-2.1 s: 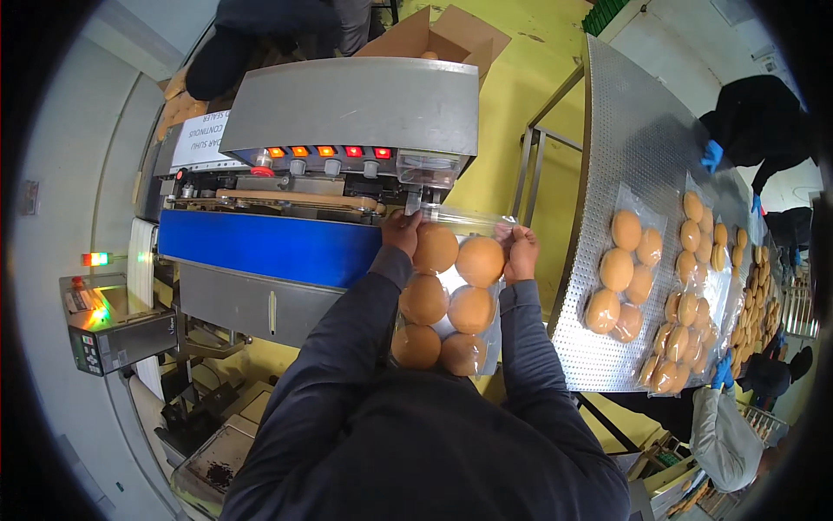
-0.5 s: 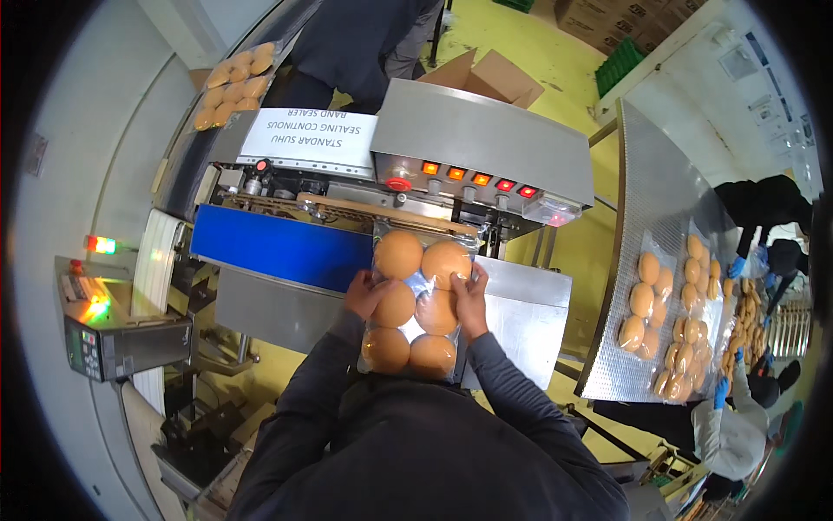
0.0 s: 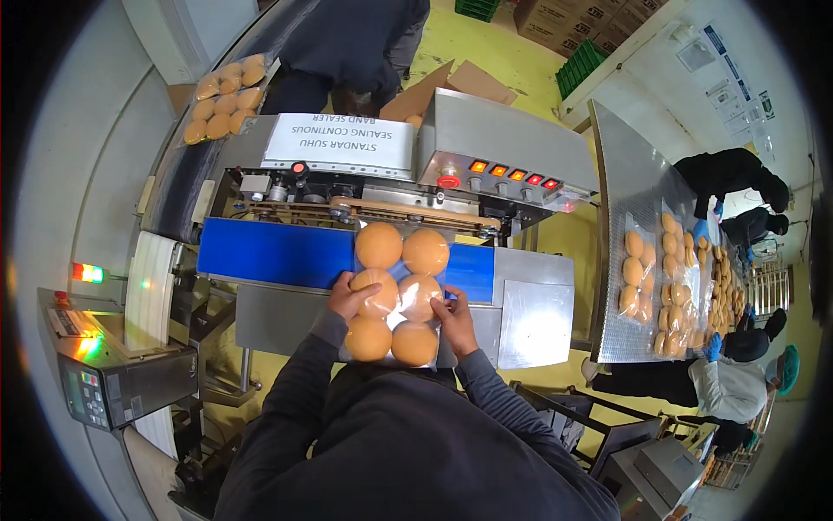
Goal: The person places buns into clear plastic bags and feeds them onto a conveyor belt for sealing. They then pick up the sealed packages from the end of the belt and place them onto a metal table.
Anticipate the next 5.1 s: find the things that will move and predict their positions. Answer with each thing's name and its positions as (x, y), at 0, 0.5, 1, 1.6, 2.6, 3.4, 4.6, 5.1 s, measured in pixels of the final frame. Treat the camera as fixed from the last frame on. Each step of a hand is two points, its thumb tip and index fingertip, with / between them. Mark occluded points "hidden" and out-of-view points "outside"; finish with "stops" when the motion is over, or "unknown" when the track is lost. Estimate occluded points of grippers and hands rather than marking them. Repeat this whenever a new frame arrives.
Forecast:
clear bag of six buns: (397, 293) (356, 285) (315, 282) (311, 302) (184, 188) stops
clear bag of six buns: (636, 276) (636, 276) (636, 276) (636, 276) hidden (638, 274) (556, 311) (520, 310)
left hand: (379, 286)/(367, 278) (328, 279)/(315, 273) (279, 276)/(272, 268) (282, 328)/(275, 313) (258, 383)/(263, 383) (509, 334)/(508, 329) (518, 284)/(518, 286) (489, 241)/(485, 247)
right hand: (434, 303)/(443, 292) (447, 311)/(448, 314) (448, 310)/(448, 312) (392, 304)/(390, 306) (420, 287)/(421, 288) (646, 265)/(651, 261) (562, 256)/(563, 254) (553, 242)/(551, 243)

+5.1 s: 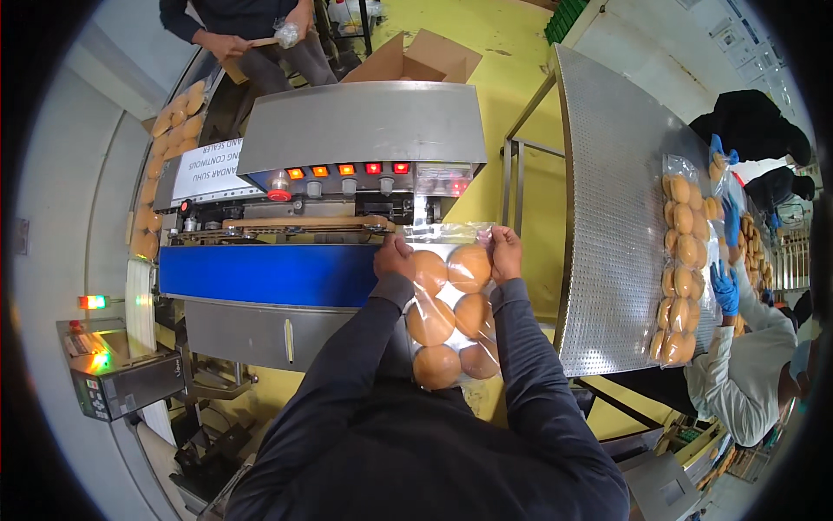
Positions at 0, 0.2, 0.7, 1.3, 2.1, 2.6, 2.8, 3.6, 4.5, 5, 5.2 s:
clear bag of six buns: (450, 313) (456, 306) (470, 298) (471, 296) (416, 303) (358, 304) (323, 308) (248, 308) (217, 299) (193, 333) (195, 388)
left hand: (402, 236)/(402, 243) (404, 233)/(403, 240) (421, 230)/(420, 234) (421, 230)/(422, 233) (364, 242)/(365, 246) (327, 253)/(326, 261) (332, 289)/(324, 284) (262, 298)/(263, 294) (207, 296)/(212, 288) (202, 339)/(197, 326) (198, 397)/(197, 389)
right hand: (495, 227)/(492, 229) (502, 226)/(499, 227) (512, 229)/(508, 234) (516, 223)/(510, 228) (471, 223)/(467, 231) (424, 227)/(421, 231) (390, 266)/(403, 255) (359, 328)/(361, 330) (365, 324)/(366, 325) (308, 312)/(309, 312) (293, 308)/(294, 305)

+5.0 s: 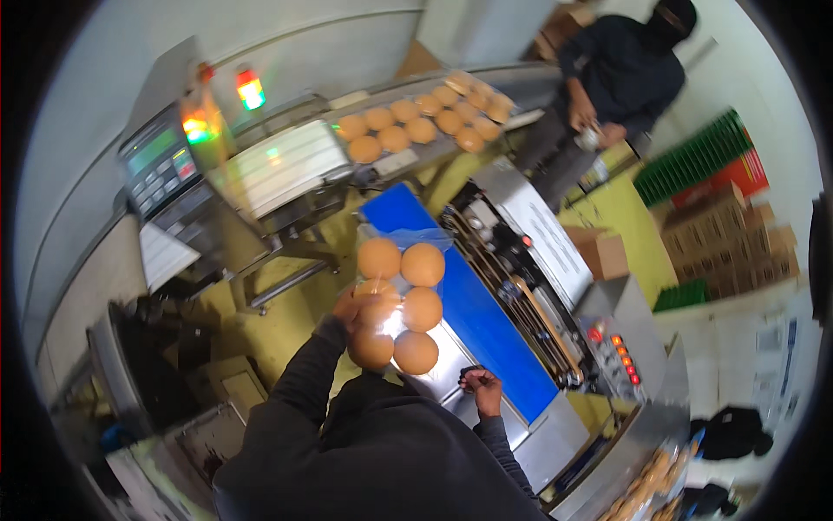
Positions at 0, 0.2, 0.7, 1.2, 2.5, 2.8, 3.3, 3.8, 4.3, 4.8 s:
clear bag of six buns: (397, 303) (305, 320) (147, 262) hidden hidden hidden hidden (355, 128) stops
clear bag of six buns: hidden hidden hidden hidden (605, 518) (595, 507) (597, 499) (535, 457) (542, 442) (543, 443)
left hand: (375, 304)/(375, 286) (278, 321)/(279, 309) (137, 278)/(141, 276) (387, 388)/(385, 381) (583, 476)/(580, 473) (603, 470)/(596, 470) (599, 467)/(596, 468) (541, 401)/(537, 402) (556, 381)/(550, 382) (563, 382)/(561, 384)
right hand: (471, 375)/(471, 375) (468, 364)/(469, 362) (500, 346)/(502, 345) (520, 408)/(521, 409) (620, 509)/(622, 512) (608, 496)/(616, 498) (625, 473)/(620, 474) (581, 426)/(578, 426) (585, 413)/(583, 413) (592, 419)/(590, 419)

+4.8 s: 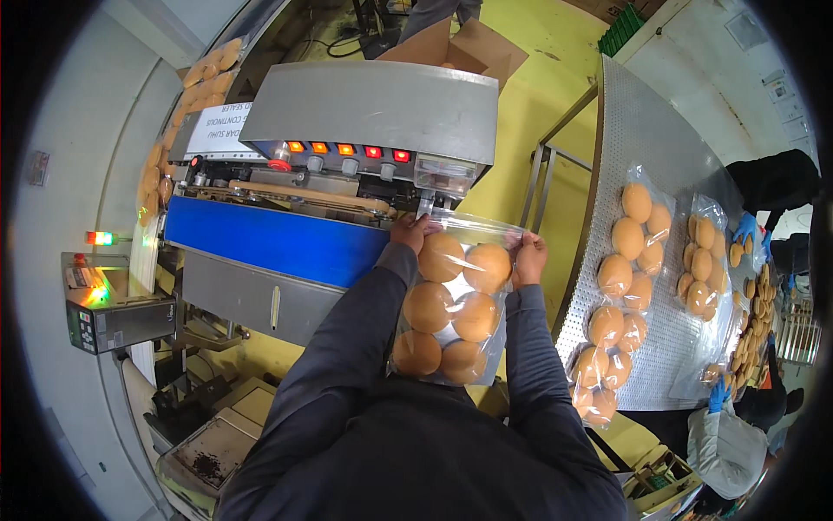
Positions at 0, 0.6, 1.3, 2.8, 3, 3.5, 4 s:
clear bag of six buns: (449, 306) (456, 306) (439, 272) (302, 258) (288, 254) (262, 246) (262, 262)
left hand: (428, 215)/(431, 218) (418, 235)/(417, 241) (377, 217)/(380, 220) (257, 255)/(261, 248) (244, 249)/(247, 244) (219, 248)/(225, 241) (227, 285)/(229, 277)
right hand: (526, 231)/(523, 233) (526, 234)/(525, 236) (483, 212)/(481, 213) (370, 304)/(370, 308) (371, 304)/(372, 308) (373, 300)/(374, 305) (321, 282)/(324, 289)

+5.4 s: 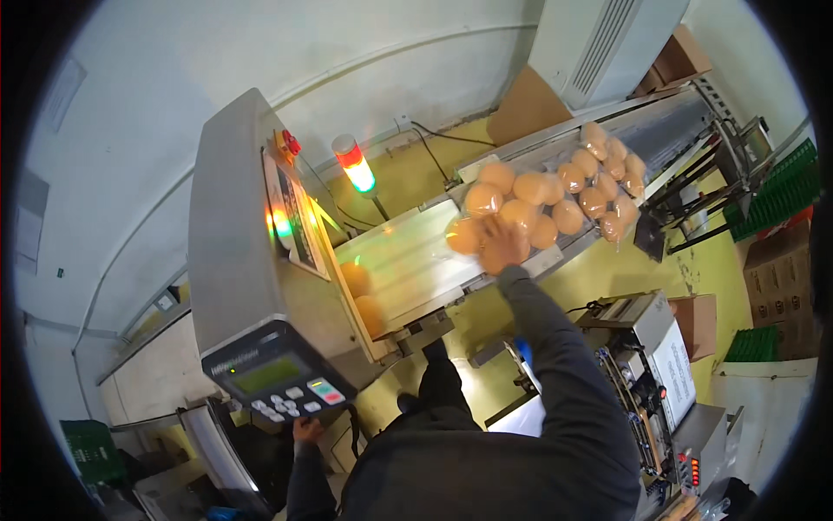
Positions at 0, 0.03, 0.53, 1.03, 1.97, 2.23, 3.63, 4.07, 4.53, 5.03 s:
clear bag of six buns: (505, 215) (503, 213) (528, 187) (528, 187) (528, 187) (528, 187) (528, 187) hidden hidden hidden
clear bag of six buns: (362, 297) (362, 297) (436, 259) (441, 244) (529, 200) (543, 184) (667, 306) hidden hidden hidden
left hand: (311, 415)/(303, 410) (314, 423)/(306, 419) (308, 443)/(306, 446) (267, 420)/(266, 424) (303, 400)/(302, 405) (321, 406)/(320, 411) (457, 470)/(452, 467) outside outside outside
right hand: (479, 247)/(477, 224) (487, 247)/(482, 223) (492, 230)/(497, 227) (495, 221)/(498, 224) (491, 239)/(510, 208) (512, 225)/(529, 197) (592, 484)/(592, 483) outside outside outside

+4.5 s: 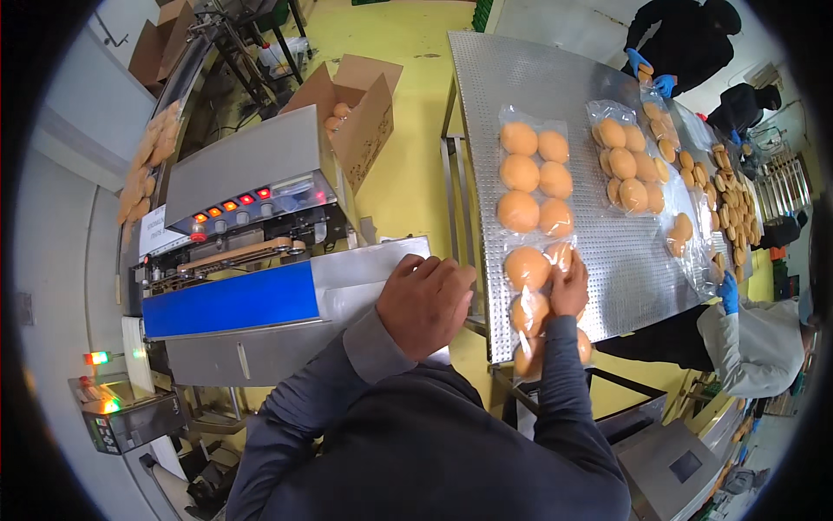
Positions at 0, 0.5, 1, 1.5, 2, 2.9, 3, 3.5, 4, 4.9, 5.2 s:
clear bag of six buns: (544, 306) (541, 305) (535, 308) (515, 316) (369, 322) (341, 300) (342, 300) (363, 292) (355, 298) (270, 317) (240, 325)
left hand: (464, 299)/(466, 278) (514, 280)/(543, 256) (489, 267)/(472, 234) (481, 268)/(480, 272) (340, 271)/(346, 278) (314, 257)/(314, 260) (315, 257)/(314, 259) (334, 243)/(338, 247) (330, 257)/(332, 265) (271, 279)/(272, 288) (273, 325)/(270, 317)
right hand: (558, 267)/(576, 252) (553, 278)/(570, 261) (548, 284)/(564, 266) (552, 248)/(553, 254) (424, 244)/(423, 245) (398, 221)/(396, 226) (401, 221)/(398, 225) (420, 210)/(418, 214) (421, 217)/(419, 220) (342, 238)/(345, 238) (307, 300)/(322, 284)

